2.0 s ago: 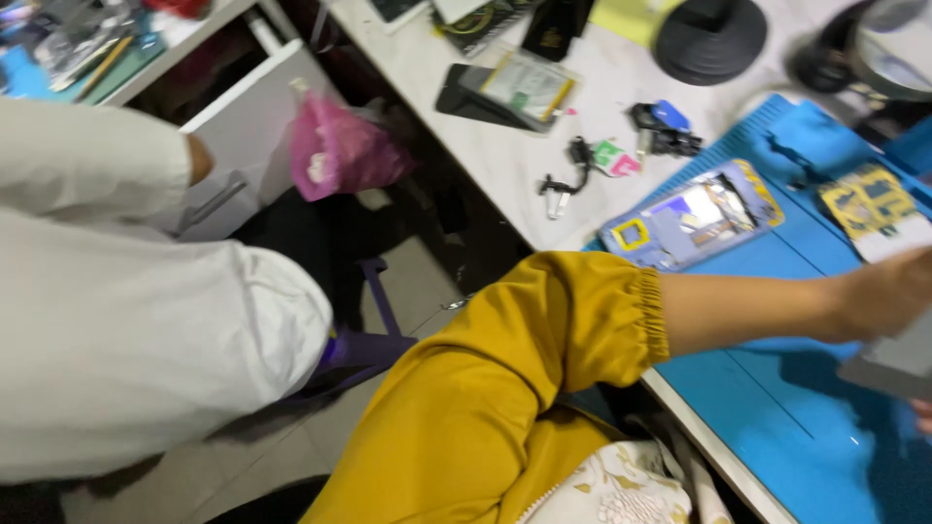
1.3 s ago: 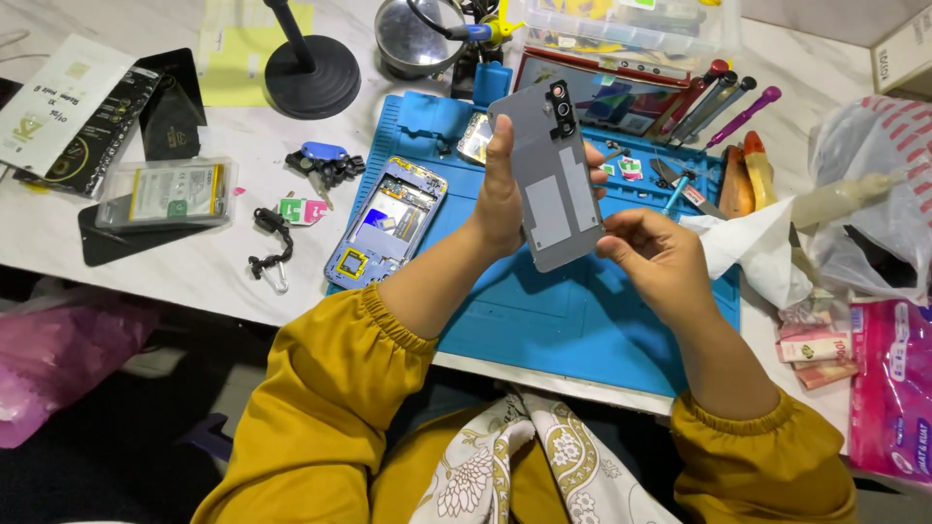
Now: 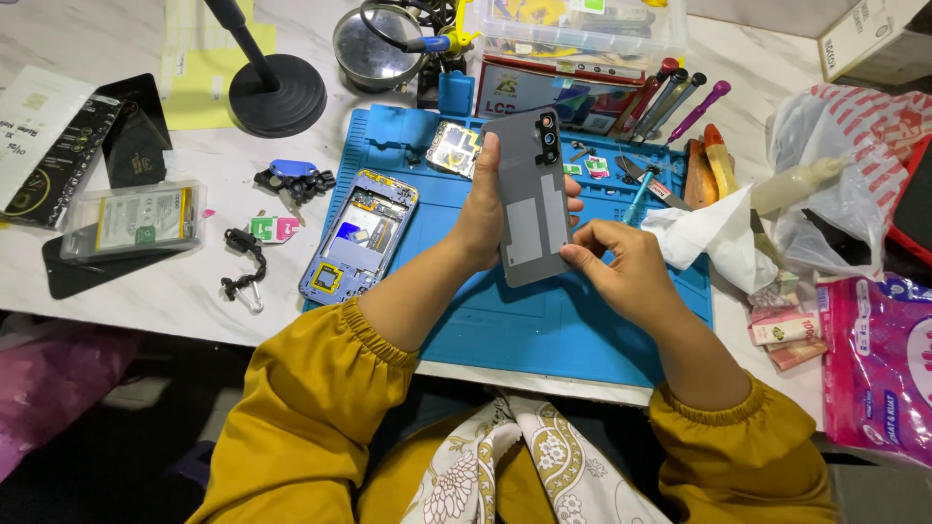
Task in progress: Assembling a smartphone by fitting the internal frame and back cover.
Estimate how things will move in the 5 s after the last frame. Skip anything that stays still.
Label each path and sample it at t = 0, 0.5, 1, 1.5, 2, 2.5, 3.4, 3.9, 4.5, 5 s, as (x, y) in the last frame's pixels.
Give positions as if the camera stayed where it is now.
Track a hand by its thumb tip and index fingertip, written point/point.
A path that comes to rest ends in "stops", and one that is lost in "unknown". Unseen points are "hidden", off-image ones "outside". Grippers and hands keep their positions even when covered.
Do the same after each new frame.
grey phone back cover: (529, 196) (535, 205) (531, 195) (532, 197) (530, 195) (595, 162) (595, 163) (594, 166) (575, 175) (580, 174)
left hand: (486, 132)/(577, 180) (501, 139)/(582, 195) (480, 139)/(581, 184) (481, 138)/(577, 171) (475, 134)/(579, 164) (580, 208)/(562, 195) (556, 197)/(561, 180) (549, 195)/(559, 184) (541, 161)/(554, 155) (546, 176)/(559, 150)
right hand: (560, 244)/(572, 257) (587, 219)/(587, 236) (594, 219)/(580, 215) (571, 233)/(576, 255) (593, 218)/(575, 219) (598, 206)/(607, 227) (602, 211)/(615, 235) (603, 213)/(622, 240) (585, 222)/(605, 240) (594, 223)/(611, 240)

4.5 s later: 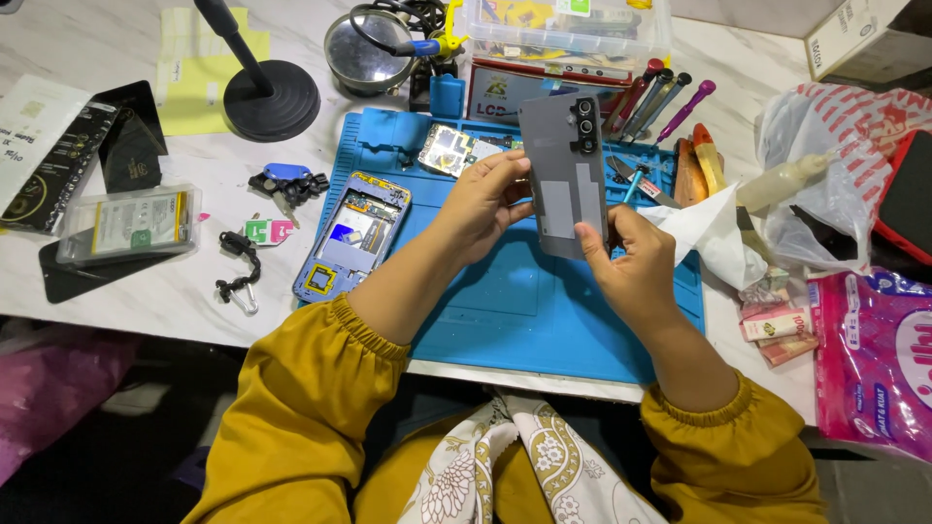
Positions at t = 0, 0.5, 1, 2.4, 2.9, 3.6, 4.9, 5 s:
grey phone back cover: (565, 175) (570, 173) (570, 173) (583, 165) (587, 164) (586, 164) (605, 156) (605, 159)
left hand: (531, 161)/(544, 155) (536, 176)/(549, 150) (534, 174)/(546, 154) (545, 180)/(553, 171) (547, 179)/(551, 164) (550, 182)/(557, 166) stops
right hand: (575, 221)/(596, 238) (584, 221)/(602, 238) (583, 217)/(599, 236) (587, 218)/(605, 237) (590, 213)/(606, 233) (590, 214)/(606, 233) (605, 213)/(623, 232) (604, 216)/(621, 231)

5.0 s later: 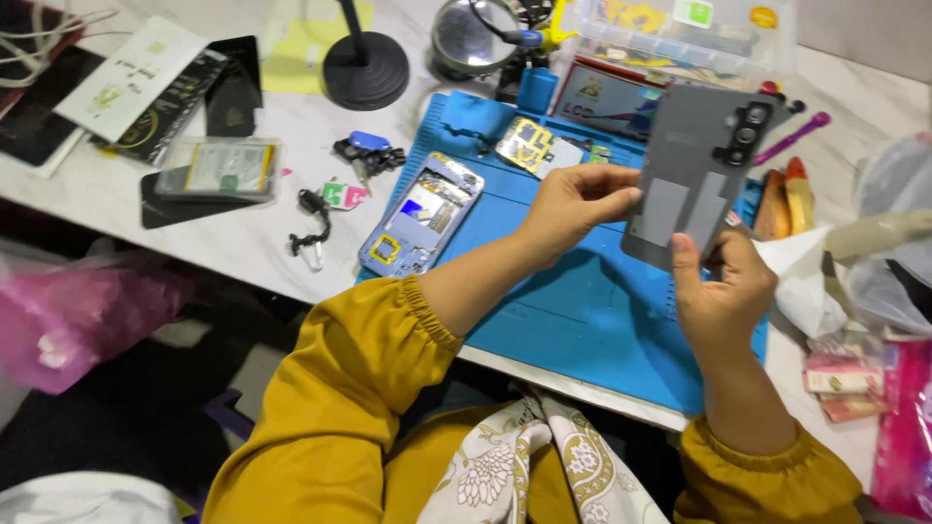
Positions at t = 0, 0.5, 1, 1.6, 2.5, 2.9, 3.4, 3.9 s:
left hand: (636, 196)/(645, 178) (636, 194)/(645, 175) (639, 188)/(637, 172) (637, 193)/(639, 183) (646, 190)/(643, 195) (632, 180)/(643, 180) (642, 208)/(651, 197) (639, 193)/(633, 204)

